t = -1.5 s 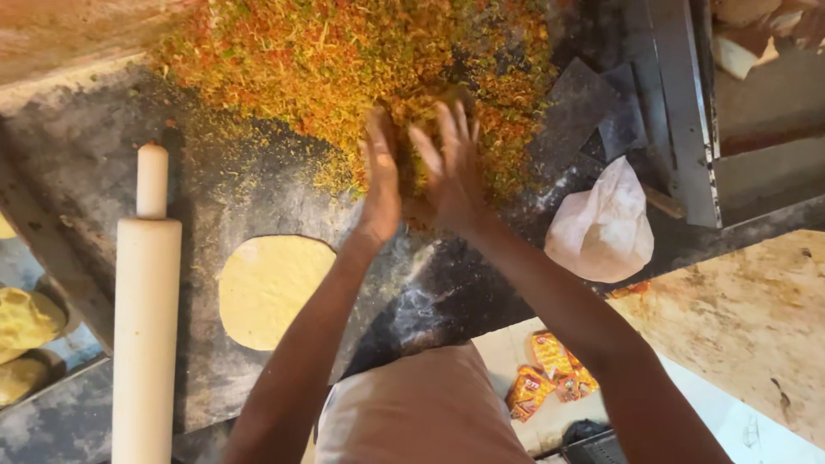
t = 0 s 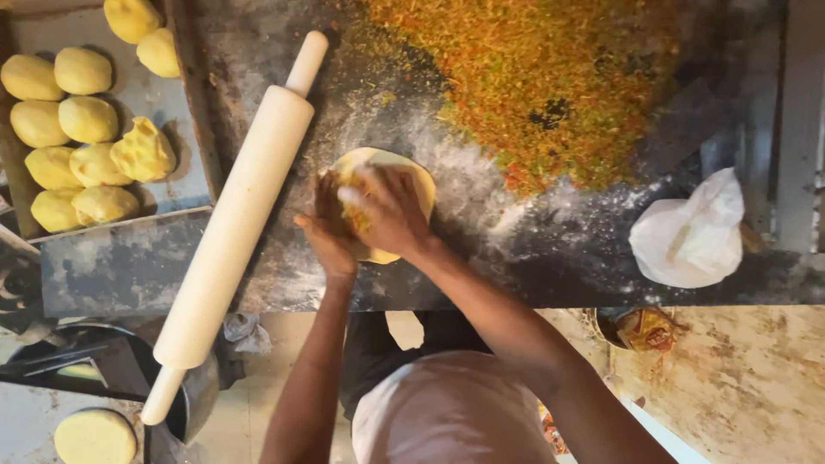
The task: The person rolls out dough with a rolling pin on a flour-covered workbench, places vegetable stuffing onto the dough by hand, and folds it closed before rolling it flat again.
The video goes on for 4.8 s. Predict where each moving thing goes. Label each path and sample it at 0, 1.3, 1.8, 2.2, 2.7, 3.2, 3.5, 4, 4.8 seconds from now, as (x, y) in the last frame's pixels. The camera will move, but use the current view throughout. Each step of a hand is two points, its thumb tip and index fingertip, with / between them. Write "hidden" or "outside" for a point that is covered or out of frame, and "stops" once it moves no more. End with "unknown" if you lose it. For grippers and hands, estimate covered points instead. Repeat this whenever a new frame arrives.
handful of vegetable stuffing: (361, 206) (375, 205) (373, 201) (382, 200) (384, 201) (384, 201) (384, 201) (382, 197) (381, 204)
left hand: (298, 216)/(318, 175) (327, 189)/(344, 164) (345, 192)/(359, 169) (346, 191)/(356, 167) (361, 160)/(353, 118) outside (336, 184)/(321, 174) (346, 205)/(348, 203) (373, 191)/(366, 185)
right hand: (357, 216)/(348, 190) (502, 129)/(507, 125) (395, 180)/(393, 167) (406, 194)/(410, 166) (521, 80)/(562, 61) (495, 9)/outside (428, 174)/(433, 162) (416, 168)/(415, 158) (400, 195)/(401, 186)

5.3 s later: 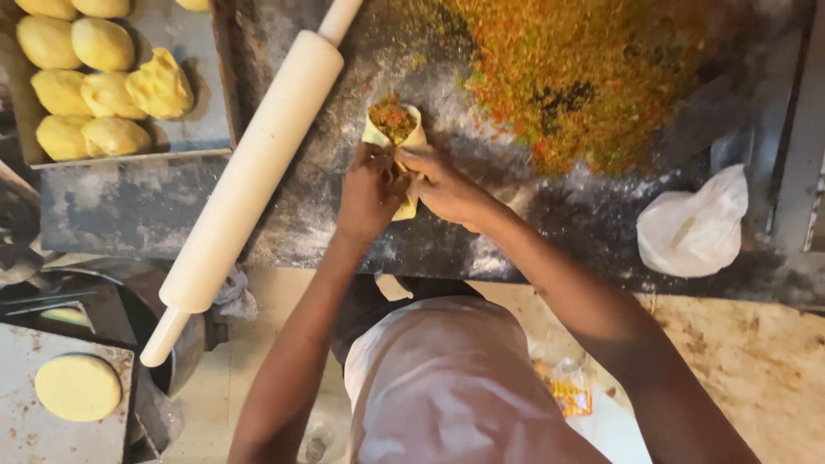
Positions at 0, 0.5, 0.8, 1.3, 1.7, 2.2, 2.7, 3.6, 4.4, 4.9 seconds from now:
flat yellow dough round: (394, 157) (394, 167) (392, 155) (393, 160) (386, 163) (389, 170) (386, 179) (378, 180) (370, 178) (369, 215)
handful of vegetable stuffing: (392, 125) (381, 131) (386, 116) (386, 131) (382, 154) (378, 182) (374, 207) (373, 200) (378, 196) (384, 196)
left hand: (399, 176)/(395, 151) (385, 162)/(381, 152) (381, 160)/(378, 147) (379, 160)/(376, 148) (373, 152)/(369, 137) (371, 154)/(367, 133) (373, 157)/(371, 144) (378, 157)/(371, 142) (355, 149)/(364, 132) (358, 215)/(340, 181)
right hand: (413, 187)/(395, 158) (391, 133)/(379, 118) (439, 44)/(421, 23) (368, 117)/(358, 115) (403, 133)/(377, 146) (390, 127)/(382, 125) (409, 134)/(398, 117) (405, 144)/(383, 141) (375, 152)/(376, 144) (351, 201)/(347, 201)

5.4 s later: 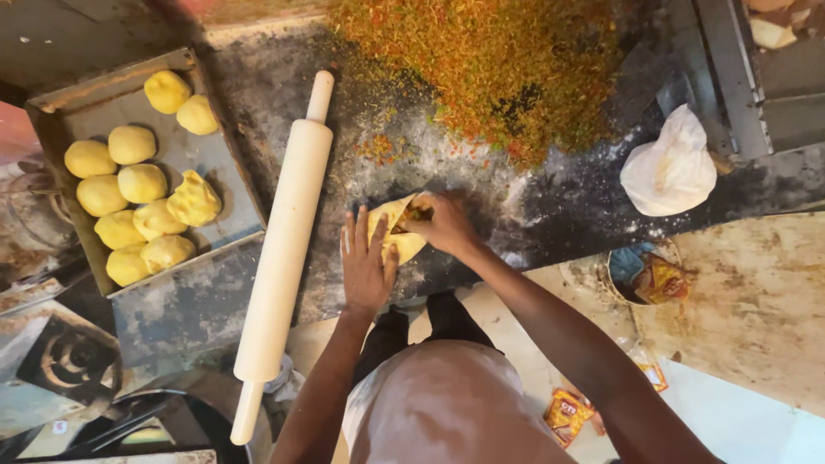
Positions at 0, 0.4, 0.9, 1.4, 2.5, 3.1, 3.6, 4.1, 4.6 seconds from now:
flat yellow dough round: (398, 229) (401, 232) (389, 239) (390, 237) (381, 233) stops
left hand: (393, 246)/(383, 215) (391, 250)/(380, 216) (389, 240)/(386, 206) (384, 240)/(391, 210) (377, 237)/(376, 200) (367, 246)/(354, 211) (361, 253)/(348, 210) (369, 257)/(362, 219) (341, 242)/(335, 211)
right hand: (407, 226)/(417, 207) (447, 175)/(441, 173) (414, 236)/(397, 225) (406, 231)/(399, 220) (391, 236)/(389, 224) (383, 239)/(379, 226) (387, 239)/(377, 227) (390, 257)/(387, 240) (416, 211)/(416, 205)

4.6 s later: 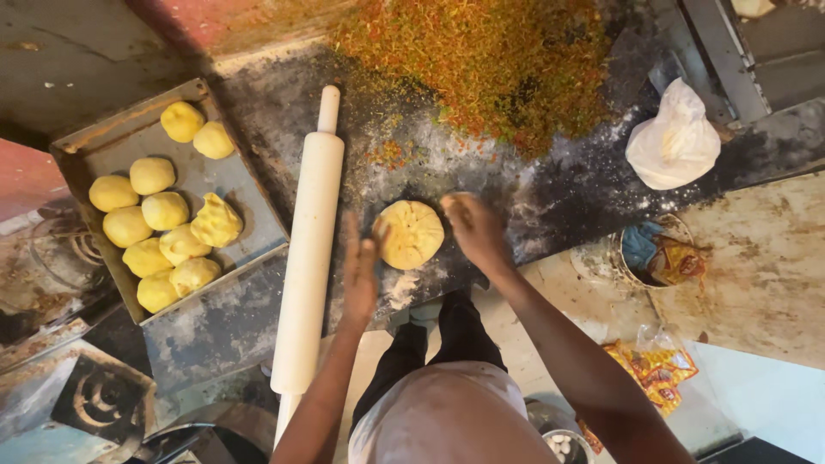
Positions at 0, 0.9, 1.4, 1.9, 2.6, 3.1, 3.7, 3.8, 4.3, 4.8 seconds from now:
flat yellow dough round: (409, 235) (323, 297) (341, 268) (321, 306) (381, 260) (419, 218) (405, 199) (412, 207) (398, 200) (402, 203)
left hand: (371, 246)/(360, 217) (313, 291)/(337, 269) (337, 258)/(355, 235) (287, 315)/(303, 276) (348, 258)/(376, 240) (353, 277)/(365, 254) (337, 231)/(359, 215) (348, 244)/(365, 223) (321, 236)/(346, 210) (334, 244)/(354, 212)
right hand: (439, 210)/(437, 204) (396, 134)/(387, 86) (653, 157)/(652, 149) (675, 144)/(680, 136) (435, 224)/(428, 197) (394, 193)/(393, 142) (384, 172)/(383, 144) (375, 174)/(377, 147) (385, 179)/(379, 133) (389, 180)/(388, 131)

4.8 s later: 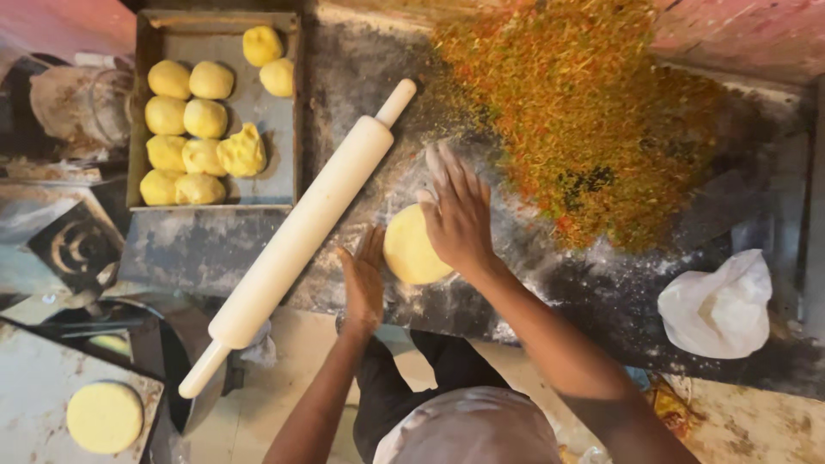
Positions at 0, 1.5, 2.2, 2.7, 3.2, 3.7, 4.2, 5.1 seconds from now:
flat yellow dough round: (420, 244) (412, 253) (411, 257) (411, 253) (412, 260) (412, 255) (413, 255) (416, 265)
left hand: (340, 252)/(375, 229) (322, 254)/(364, 235) (328, 293)/(367, 255) (344, 312)/(371, 277) (336, 285)/(368, 262) (344, 286)/(363, 268) (330, 283)/(360, 264) (326, 303)/(364, 266)
right hand: (418, 217)/(439, 173) (416, 204)/(439, 157) (380, 223)/(400, 174) (418, 208)/(421, 188) (381, 206)/(401, 158) (384, 211)/(392, 189) (393, 230)/(405, 180) (372, 262)/(384, 228)

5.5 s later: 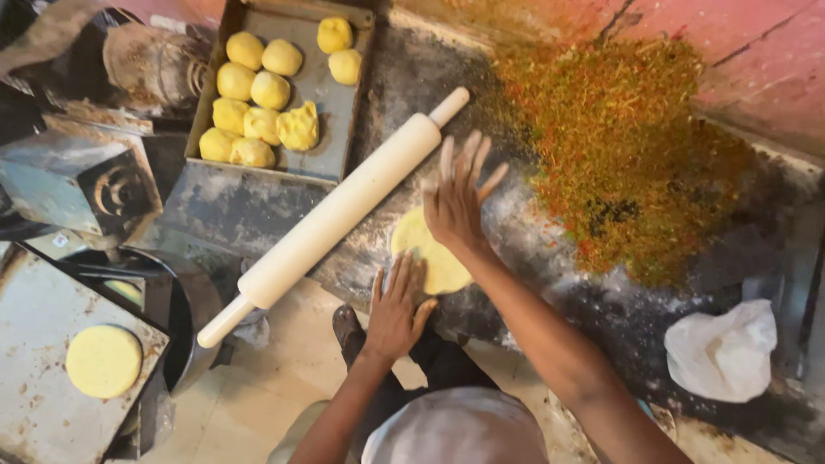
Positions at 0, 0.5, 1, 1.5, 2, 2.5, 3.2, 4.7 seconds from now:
flat yellow dough round: (433, 250) (440, 256) (436, 251) (430, 250) (430, 265) (184, 440) (47, 441) hidden
left hand: (431, 303)/(414, 263) (434, 309)/(417, 270) (426, 313)/(409, 274) (371, 324)/(345, 303) (368, 302)/(356, 293) (166, 449)/(178, 425) (51, 461)/outside (279, 248)/(257, 201)
right hand: (416, 191)/(436, 153) (404, 221)/(420, 179) (423, 216)/(447, 176) (426, 209)/(449, 168) (444, 256)/(442, 240) (193, 438)/(189, 412) (44, 409)/(22, 397) (294, 120)/(288, 91)

